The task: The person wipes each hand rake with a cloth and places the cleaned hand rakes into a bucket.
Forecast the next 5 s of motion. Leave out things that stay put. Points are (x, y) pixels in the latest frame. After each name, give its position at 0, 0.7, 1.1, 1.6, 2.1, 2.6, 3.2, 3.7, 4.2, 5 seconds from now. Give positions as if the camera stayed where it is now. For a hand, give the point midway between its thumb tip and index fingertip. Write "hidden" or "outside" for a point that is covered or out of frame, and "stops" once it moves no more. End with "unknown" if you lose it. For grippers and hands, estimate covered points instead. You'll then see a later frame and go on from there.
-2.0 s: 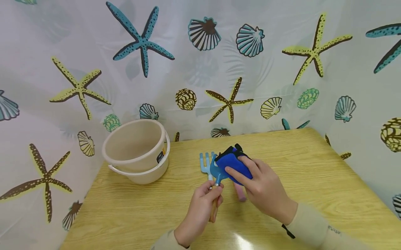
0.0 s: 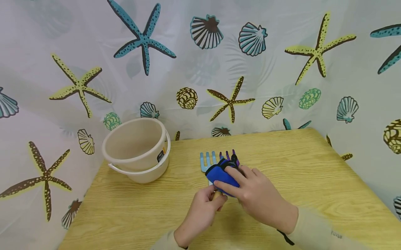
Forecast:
blue hand rake with wooden handle: (217, 194) (223, 192) (221, 198) (222, 193) (215, 204) (221, 188) (223, 189) (223, 190) (226, 191) (229, 194)
blue and black cloth: (224, 177) (226, 169) (222, 175) (223, 174) (230, 172) (239, 159) (228, 168) (247, 166) (251, 170) (248, 165)
left hand: (226, 192) (228, 194) (229, 194) (227, 195) (226, 189) (226, 190) (227, 196) (228, 196) (229, 195) (231, 199)
right hand: (226, 182) (228, 179) (224, 185) (225, 185) (228, 183) (240, 165) (231, 175) (243, 157) (246, 162) (246, 159)

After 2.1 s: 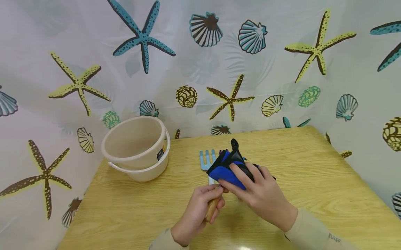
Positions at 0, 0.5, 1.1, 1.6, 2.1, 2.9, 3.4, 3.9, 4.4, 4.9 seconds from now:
blue hand rake with wooden handle: (215, 202) (221, 186) (223, 186) (223, 188) (225, 189) (229, 192) (227, 190) (230, 193) (230, 195) (227, 190)
blue and black cloth: (230, 170) (238, 157) (228, 166) (247, 165) (251, 168) (247, 163) (251, 152) (231, 176) (237, 163) (234, 166)
left hand: (225, 187) (226, 188) (227, 194) (227, 194) (228, 193) (231, 197) (229, 196) (231, 198) (231, 201) (230, 195)
right hand: (228, 181) (240, 163) (231, 173) (243, 155) (246, 160) (246, 158) (250, 152) (237, 176) (239, 166) (240, 170)

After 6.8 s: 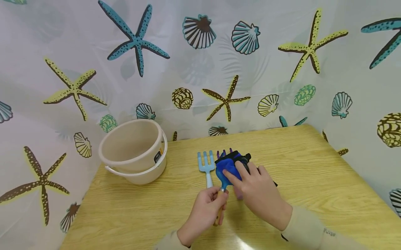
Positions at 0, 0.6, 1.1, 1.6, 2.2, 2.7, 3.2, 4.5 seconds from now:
blue hand rake with wooden handle: (224, 187) (219, 185) (217, 183) (202, 180) (144, 146) (121, 138) (136, 142) (139, 153)
blue and black cloth: (232, 168) (235, 167) (229, 169) (242, 165) (247, 168) (246, 170) (251, 172) (251, 172)
left hand: (229, 191) (225, 189) (223, 188) (208, 181) (148, 149) (125, 139) (136, 137) (200, 175)
right hand: (230, 177) (233, 173) (226, 175) (240, 169) (244, 164) (244, 165) (247, 167) (249, 167)

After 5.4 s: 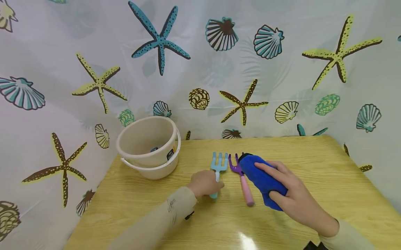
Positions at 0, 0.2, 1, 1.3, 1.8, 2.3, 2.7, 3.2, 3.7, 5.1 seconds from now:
light blue hand rake: (217, 175) (214, 173) (221, 184) (222, 188) (223, 186) (228, 191) (228, 187) (225, 182) (226, 187) (227, 190)
blue and black cloth: (263, 179) (263, 179) (243, 167) (233, 176) (232, 173) (238, 178) (242, 170) (240, 174) (244, 171) (233, 161)
left hand: (219, 185) (216, 180) (223, 193) (225, 196) (227, 195) (230, 201) (231, 197) (229, 194) (230, 197) (231, 200)
right hand: (262, 175) (262, 174) (242, 168) (230, 176) (226, 175) (237, 182) (241, 174) (234, 164) (241, 161) (232, 156)

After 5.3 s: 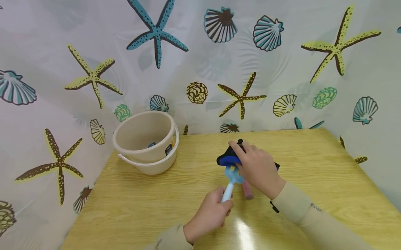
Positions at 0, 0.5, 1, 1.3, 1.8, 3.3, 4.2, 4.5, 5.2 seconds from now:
light blue hand rake: (230, 187) (229, 183) (229, 185) (229, 186) (228, 185) (227, 179) (223, 186) (226, 180) (225, 183)
blue and black cloth: (232, 157) (234, 147) (230, 171) (232, 171) (231, 170) (239, 161) (231, 171) (238, 161) (236, 175)
right hand: (231, 152) (237, 143) (228, 167) (232, 165) (231, 167) (243, 157) (234, 165) (240, 157) (231, 165)

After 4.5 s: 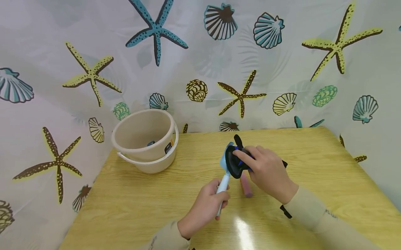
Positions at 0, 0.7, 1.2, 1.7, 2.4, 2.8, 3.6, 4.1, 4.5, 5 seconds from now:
light blue hand rake: (226, 178) (225, 182) (231, 179) (228, 182) (227, 179) (226, 176) (224, 179) (222, 186) (219, 187) (226, 180)
blue and black cloth: (237, 160) (236, 173) (233, 159) (233, 156) (230, 154) (233, 148) (223, 157) (224, 171) (224, 169) (228, 156)
right hand: (240, 156) (231, 164) (232, 156) (236, 150) (231, 151) (236, 144) (222, 157) (225, 167) (226, 165) (229, 153)

